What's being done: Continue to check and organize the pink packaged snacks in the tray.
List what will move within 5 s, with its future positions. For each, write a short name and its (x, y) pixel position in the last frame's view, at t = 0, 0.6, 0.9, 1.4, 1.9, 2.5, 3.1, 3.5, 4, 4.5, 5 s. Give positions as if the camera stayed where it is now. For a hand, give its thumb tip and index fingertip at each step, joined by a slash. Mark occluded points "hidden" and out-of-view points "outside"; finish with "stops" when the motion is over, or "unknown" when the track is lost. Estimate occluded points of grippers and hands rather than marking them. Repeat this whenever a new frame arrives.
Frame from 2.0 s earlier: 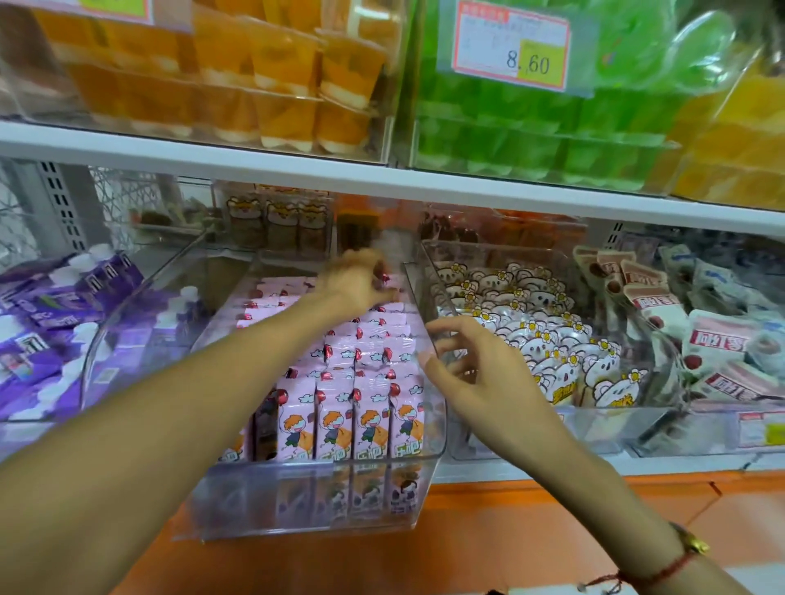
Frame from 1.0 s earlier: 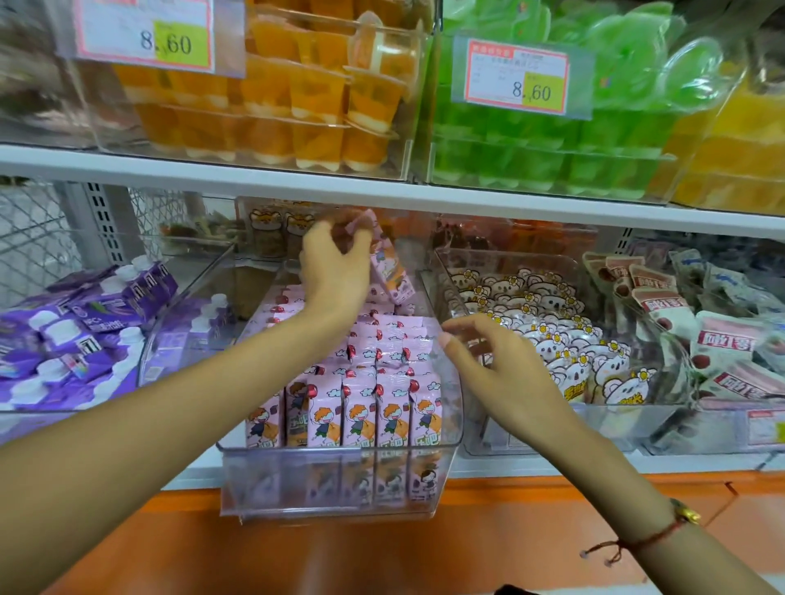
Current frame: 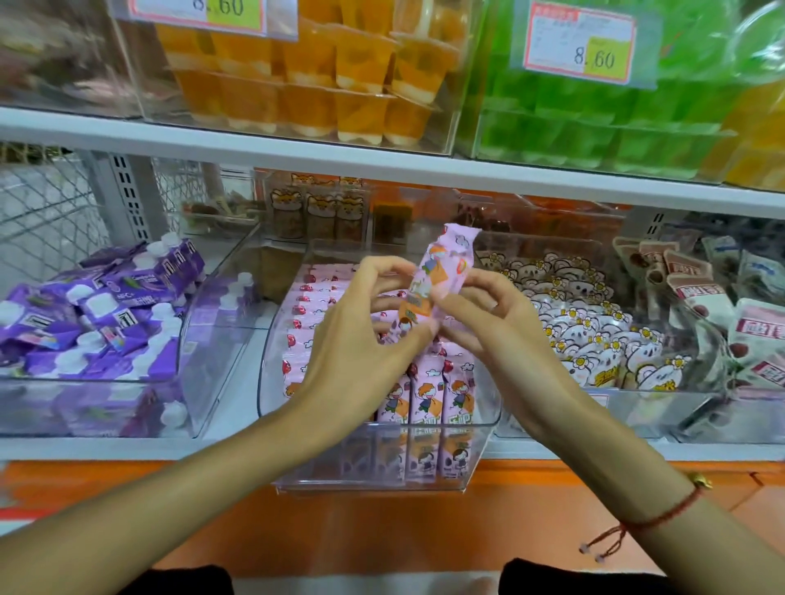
pink snack packet: (437, 280) (427, 283) (446, 313) (434, 285) (429, 285) (463, 268) (415, 280) (429, 273) (432, 286) hidden hidden
pink snack packet: hidden hidden hidden hidden hidden hidden hidden hidden hidden (440, 289) (418, 272)
left hand: (443, 317)/(422, 268) (429, 306)/(430, 268) (443, 292)/(455, 311) (436, 302)/(434, 270) (428, 316)/(426, 270) (433, 305)/(428, 251) (428, 290)/(414, 271) (440, 275)/(433, 251) (439, 289)/(420, 306) (451, 267)/(444, 263) (391, 216)/(398, 212)
right hand: (436, 289)/(439, 271) (439, 287)/(442, 266) (452, 272)/(448, 272) (445, 287)/(443, 248) (427, 331)/(437, 256) (492, 262)/(482, 254) (476, 327)/(467, 309) (475, 328)/(465, 308) (474, 329)/(465, 308) (479, 335)/(468, 316) (479, 296)/(478, 273)

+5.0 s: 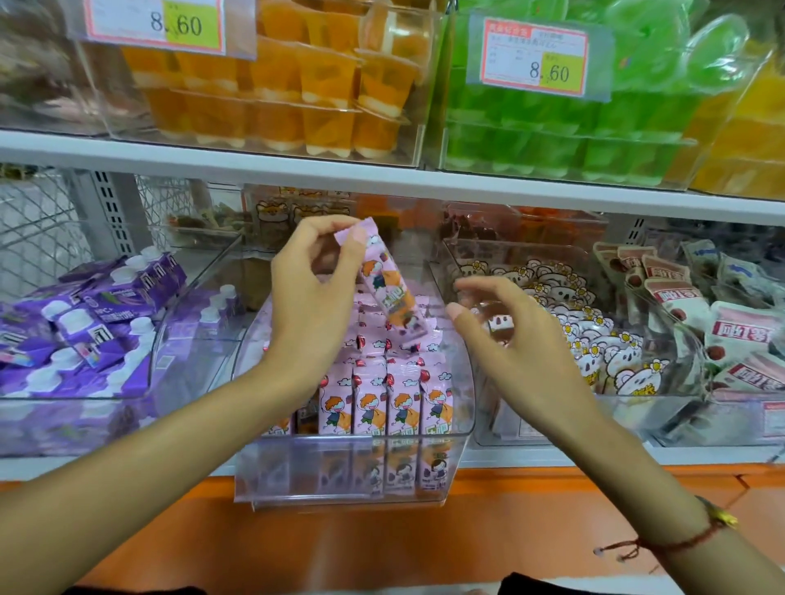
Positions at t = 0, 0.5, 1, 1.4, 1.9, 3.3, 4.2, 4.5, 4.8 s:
pink snack packet: (388, 282) (415, 317) (416, 295) (407, 298) (420, 323) (420, 286) (403, 290) (427, 295) hidden
left hand: (360, 228)/(366, 224) (390, 316)/(393, 278) (402, 320)/(407, 283) (404, 316)/(408, 282) (411, 310)/(427, 316) (403, 315)/(399, 268) (411, 298)/(407, 272) (435, 299)/(421, 272) (417, 304)/(391, 325)
right hand: (450, 305)/(450, 282) (402, 304)/(396, 297) (417, 296)/(416, 272) (411, 302)/(416, 286) (421, 294)/(424, 294) (466, 269)/(449, 268) (451, 346)/(445, 318) stops

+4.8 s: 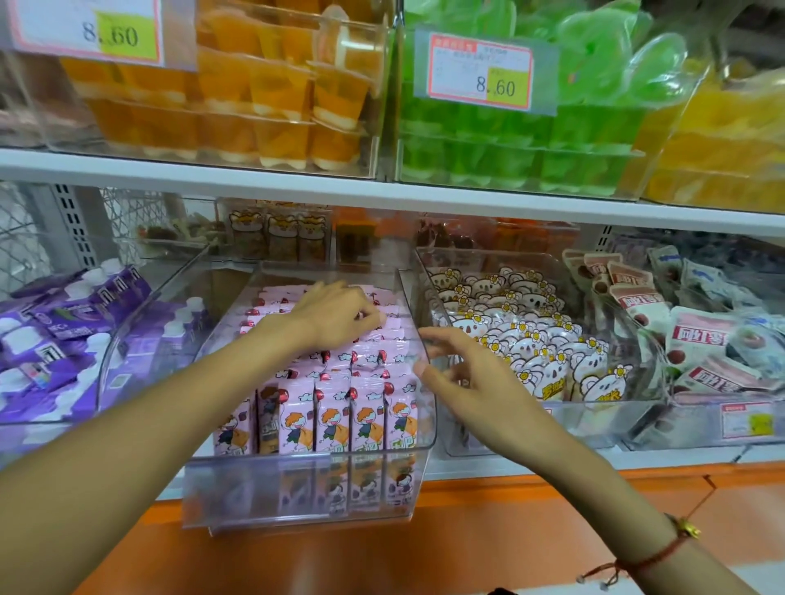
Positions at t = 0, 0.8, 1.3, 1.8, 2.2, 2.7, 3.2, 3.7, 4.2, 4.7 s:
pink snack packet: hidden (379, 293) (368, 317) (371, 287) (368, 300) (376, 333) (351, 308) (346, 270) (391, 288) (358, 316)
left hand: (385, 314)/(360, 336) (369, 252)/(370, 250) (327, 300)/(328, 265) (361, 324)/(348, 285) (369, 321)/(366, 286) (368, 312)/(388, 332) (352, 343)/(360, 294) (350, 301)/(335, 257) (367, 311)/(355, 263) (370, 321)/(347, 305)
right hand: (414, 358)/(411, 325) (412, 349)/(409, 323) (363, 314)/(356, 308) (385, 288)/(364, 269) (365, 313)/(372, 292) (383, 303)/(381, 312) (366, 350)/(363, 302) (364, 326)/(375, 273) (445, 270)/(407, 301) (416, 356)/(413, 330)

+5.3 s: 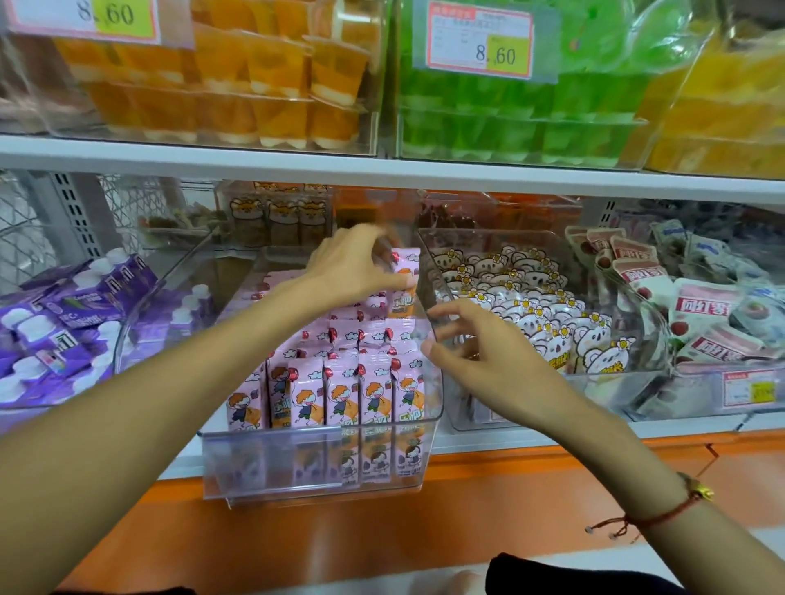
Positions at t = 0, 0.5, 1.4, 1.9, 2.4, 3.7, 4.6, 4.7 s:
pink snack packet: hidden (405, 323) (382, 291) (376, 268) (367, 286) (368, 271) (384, 274) (384, 275)
left hand: (422, 280)/(403, 248) (413, 320)/(406, 313) (336, 283)/(342, 247) (373, 302)/(353, 260) (368, 308)/(372, 267) (359, 298)/(369, 256) (356, 281)/(388, 287) (365, 291)/(388, 287)
right hand: (419, 340)/(422, 307) (417, 341)/(418, 314) (374, 294)/(373, 280) (400, 267)/(395, 246) (379, 297)/(380, 275) (369, 321)/(373, 274) (412, 275)/(407, 251) (411, 275)/(409, 248)

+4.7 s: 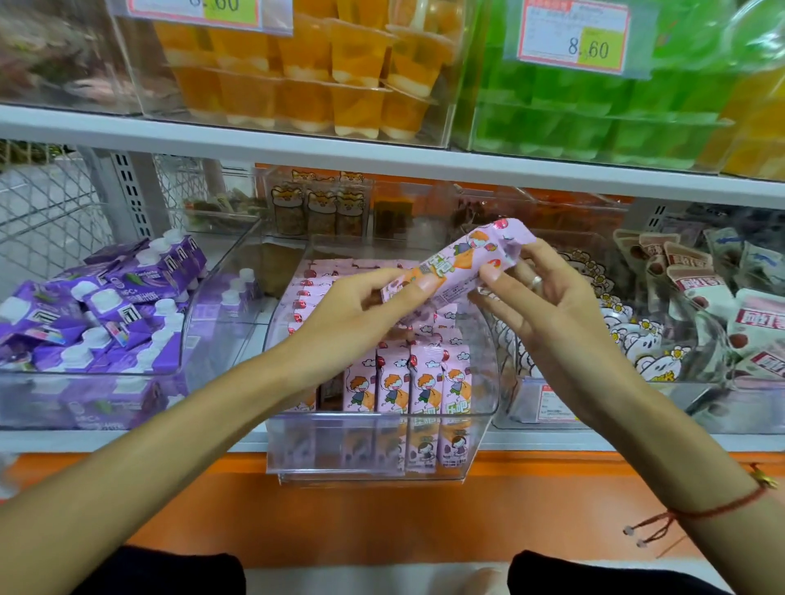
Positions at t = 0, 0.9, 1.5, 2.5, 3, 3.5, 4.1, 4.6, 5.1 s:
pink snack packet: (459, 267) (487, 268) (452, 325) hidden hidden hidden hidden hidden hidden
pink snack packet: hidden hidden hidden (423, 296) (418, 311) (460, 276) (441, 276) (440, 285) (431, 287)
left hand: (436, 282)/(454, 281) (462, 372)/(460, 338) (455, 348)/(457, 337) (399, 233)/(405, 226) (400, 254)/(396, 235) (455, 309)/(441, 278) (443, 306)/(431, 264) (439, 311)/(432, 272) (422, 273)/(430, 285)
right hand: (483, 270)/(478, 243) (483, 265)/(513, 239) (460, 316)/(467, 290) (446, 285)/(434, 257) (417, 301)/(415, 273) (464, 270)/(453, 258) (453, 278)/(451, 254) (439, 310)/(458, 280) (457, 274)/(433, 265)

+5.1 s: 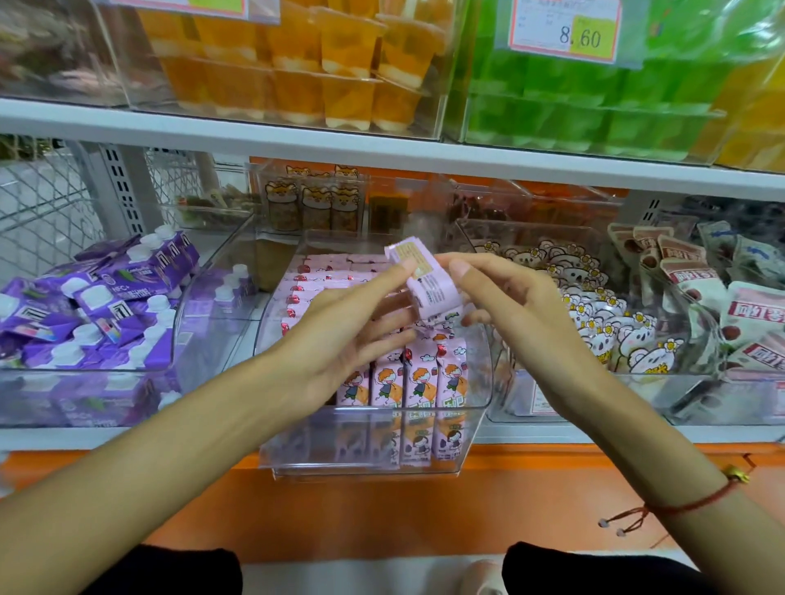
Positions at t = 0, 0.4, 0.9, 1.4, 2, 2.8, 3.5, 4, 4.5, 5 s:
pink snack packet: (424, 280) (415, 266) (469, 254) (505, 255) (449, 320) hidden hidden hidden hidden hidden
pink snack packet: (451, 399) (451, 399) (451, 399) (451, 399) (451, 399) (460, 292) (455, 266) (459, 273) (458, 269) (446, 260)
left hand: (415, 266)/(424, 278) (422, 275)/(411, 257) (456, 262)/(450, 252) (457, 358)/(441, 320) (456, 370)/(446, 356) (440, 247)/(447, 240) (470, 317)/(439, 262) (448, 310)/(440, 252) (444, 298)/(442, 250) (446, 300)/(437, 240)
right hand: (449, 266)/(426, 258) (451, 265)/(426, 264) (478, 249)/(460, 257) (518, 240)/(542, 217) (443, 309)/(439, 286) (473, 277)/(463, 261) (448, 274)/(440, 266) (461, 266)/(464, 248) (448, 296)/(452, 249) (455, 292)/(463, 241)

